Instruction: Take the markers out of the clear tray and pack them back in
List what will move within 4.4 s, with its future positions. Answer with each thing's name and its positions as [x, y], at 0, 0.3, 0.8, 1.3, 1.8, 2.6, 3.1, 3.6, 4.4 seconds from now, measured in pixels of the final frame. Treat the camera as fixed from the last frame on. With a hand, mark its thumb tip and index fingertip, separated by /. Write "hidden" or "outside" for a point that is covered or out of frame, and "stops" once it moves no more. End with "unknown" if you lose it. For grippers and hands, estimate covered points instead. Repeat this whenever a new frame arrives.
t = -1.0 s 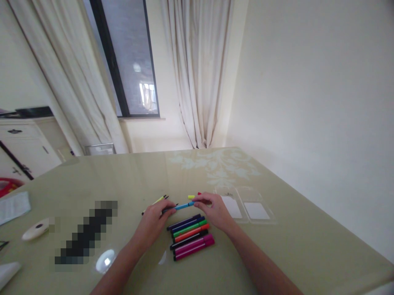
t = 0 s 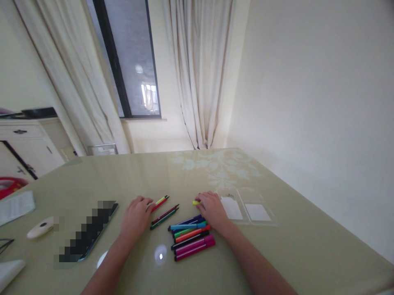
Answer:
yellow marker: [158, 202] [159, 199] [179, 205] [185, 209] [187, 224] stops
brown marker: [165, 214] [165, 214] hidden hidden hidden [171, 209] [181, 209] [191, 206] [186, 207]
dark green marker: [163, 220] [163, 220] [163, 220] [163, 220] [163, 220] [163, 220] hidden hidden [167, 202]
brown marker cap: hidden hidden hidden hidden [210, 200] [199, 200] [194, 203] [195, 203] hidden
dark green marker cap: hidden hidden hidden hidden [206, 203] hidden hidden hidden [200, 195]
left hand: [155, 202]/[156, 203] [157, 201]/[157, 203] [175, 206]/[176, 208] [182, 211]/[183, 213] [176, 212]/[176, 215] [166, 211]/[168, 211] [177, 210]/[180, 211] [179, 209]/[182, 209] [165, 206]/[164, 208]
right hand: [198, 204]/[195, 203] [196, 201]/[193, 199] [196, 200]/[192, 199] [196, 200]/[194, 200] [209, 201]/[209, 203] [200, 201]/[198, 200] [196, 202]/[193, 203] [195, 203]/[191, 204] [202, 198]/[199, 196]

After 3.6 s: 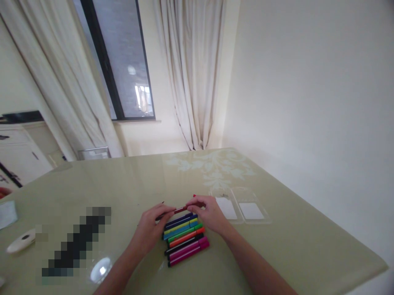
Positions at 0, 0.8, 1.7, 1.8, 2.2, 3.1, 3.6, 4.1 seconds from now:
dark green marker: hidden [160, 205] [178, 210] [179, 211] [180, 212] [174, 216] stops
red marker: hidden hidden hidden hidden hidden [170, 208] [176, 208] [179, 211]
red marker cap: [195, 195] [195, 195] [195, 195] [195, 195] [193, 196] [191, 199] [187, 203] hidden
dark green marker cap: hidden [194, 197] [188, 206] hidden hidden hidden hidden hidden
left hand: [173, 212]/[176, 212] [158, 210]/[158, 212] [171, 213]/[174, 214] [172, 213]/[175, 215] [172, 215]/[174, 216] [169, 209]/[170, 210] [172, 211]/[175, 212] [176, 211]/[179, 212]
right hand: [189, 205]/[186, 206] [196, 200]/[194, 198] [189, 207]/[185, 205] [190, 208]/[185, 206] [191, 202]/[186, 201] [191, 203]/[187, 201] [187, 206]/[185, 204] [187, 207]/[186, 207]

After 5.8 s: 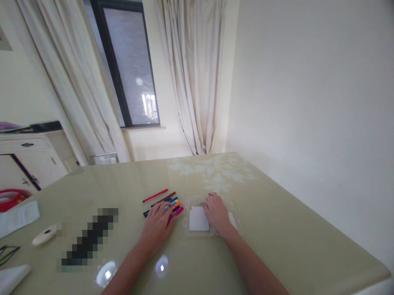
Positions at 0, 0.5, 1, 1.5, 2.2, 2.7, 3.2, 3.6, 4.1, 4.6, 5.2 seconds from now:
magenta marker: [179, 212] [192, 201] [187, 200] [186, 212] [182, 212] stops
pink marker: [178, 210] hidden hidden hidden hidden [175, 215] [181, 206] [185, 202] [190, 212] [188, 213] [188, 210]
black marker: [174, 209] [154, 221] [154, 221] [154, 221] [154, 221] [154, 221] [154, 221] [154, 221] [154, 221] [154, 221] [173, 213]
orange marker: [174, 206] [161, 214] stops
light blue marker: [171, 205] [161, 213] stops
yellow marker: [172, 202] [162, 203] stops
dark navy marker: [169, 201] [158, 201] stops
left hand: [176, 215]/[174, 217] [185, 210]/[187, 206] [188, 215]/[189, 211] [191, 239]/[192, 215] [194, 239]/[198, 226] [178, 217]/[174, 221] [186, 212]/[186, 214] [187, 212]/[188, 211] [195, 236]/[196, 215] [196, 238]/[198, 223] [174, 215]/[172, 218]
right hand: [205, 202]/[203, 202] [197, 194]/[196, 193] [196, 196]/[197, 192] [196, 204]/[195, 196] [194, 213]/[190, 213] [194, 205]/[191, 206] [188, 204]/[188, 205] [194, 198]/[195, 194] [196, 205]/[194, 197] [196, 210]/[195, 213] [195, 205]/[193, 207]

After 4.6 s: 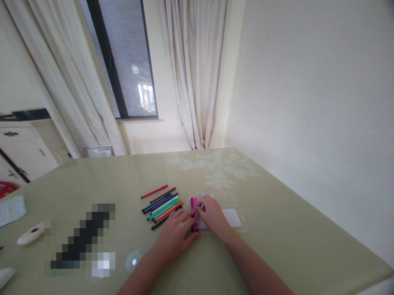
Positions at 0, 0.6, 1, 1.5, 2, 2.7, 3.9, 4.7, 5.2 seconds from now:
black marker: [166, 219] [176, 212] [187, 205] [192, 203] [200, 213] [200, 213] [200, 211] [200, 212] [201, 215]
left hand: [197, 235]/[200, 219] [175, 211]/[173, 214] [186, 208]/[187, 205] [189, 212]/[189, 209] [197, 233]/[203, 226] [198, 231]/[206, 225] [195, 231]/[205, 227] [199, 234]/[205, 226] [197, 230]/[202, 221]
right hand: [197, 206]/[196, 209] [197, 202]/[195, 203] [195, 198]/[194, 193] [197, 195]/[196, 187] [202, 202]/[198, 194] [201, 205]/[197, 205] [199, 208]/[197, 205] [199, 206]/[197, 206] [202, 200]/[198, 200]

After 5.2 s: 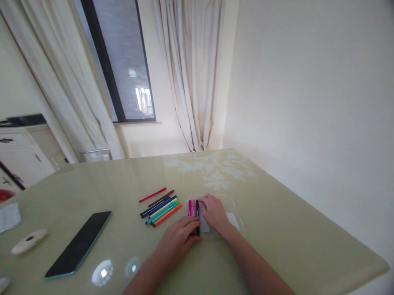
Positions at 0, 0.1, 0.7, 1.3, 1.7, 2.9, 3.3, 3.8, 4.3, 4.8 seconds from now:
orange marker: [168, 216] [168, 216] [178, 208] [190, 208] [193, 206] [204, 212] [199, 202] stops
bright green marker: [166, 214] [166, 214] [166, 214] [166, 214] [166, 214] [166, 214] [173, 208] [188, 203] [205, 209] [204, 216]
left hand: [196, 232]/[201, 223] [188, 221]/[192, 216] [177, 210]/[177, 214] [188, 215]/[188, 210] [190, 217]/[190, 208] [196, 232]/[200, 218] [167, 212]/[165, 214] [189, 213]/[187, 214] [201, 239]/[206, 224] [196, 235]/[208, 226]
right hand: [201, 202]/[196, 202] [201, 202]/[196, 200] [192, 203]/[189, 204] [195, 197]/[193, 196] [195, 196]/[192, 193] [201, 210]/[199, 213] [201, 200]/[199, 204] [189, 205]/[189, 209] [203, 198]/[203, 200] [204, 209]/[203, 207]

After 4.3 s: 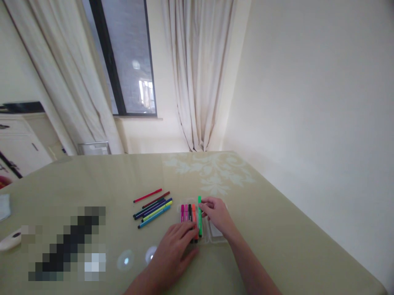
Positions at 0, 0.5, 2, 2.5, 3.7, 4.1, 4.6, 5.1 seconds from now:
light blue marker: [155, 217] [155, 217] [155, 217] [155, 217] [185, 209] [187, 210] [202, 219] [202, 219]
left hand: [194, 246]/[200, 231] [189, 241]/[202, 232] [190, 239]/[201, 232] [188, 232]/[195, 223] [182, 218]/[184, 210] [185, 223]/[187, 213] [190, 241]/[204, 231] [193, 241]/[204, 230]
right hand: [199, 203]/[199, 204] [199, 214]/[198, 212] [197, 210]/[197, 212] [197, 209]/[197, 213] [192, 202]/[190, 201] [193, 202]/[190, 198] [203, 210]/[199, 205] [204, 213]/[201, 213]

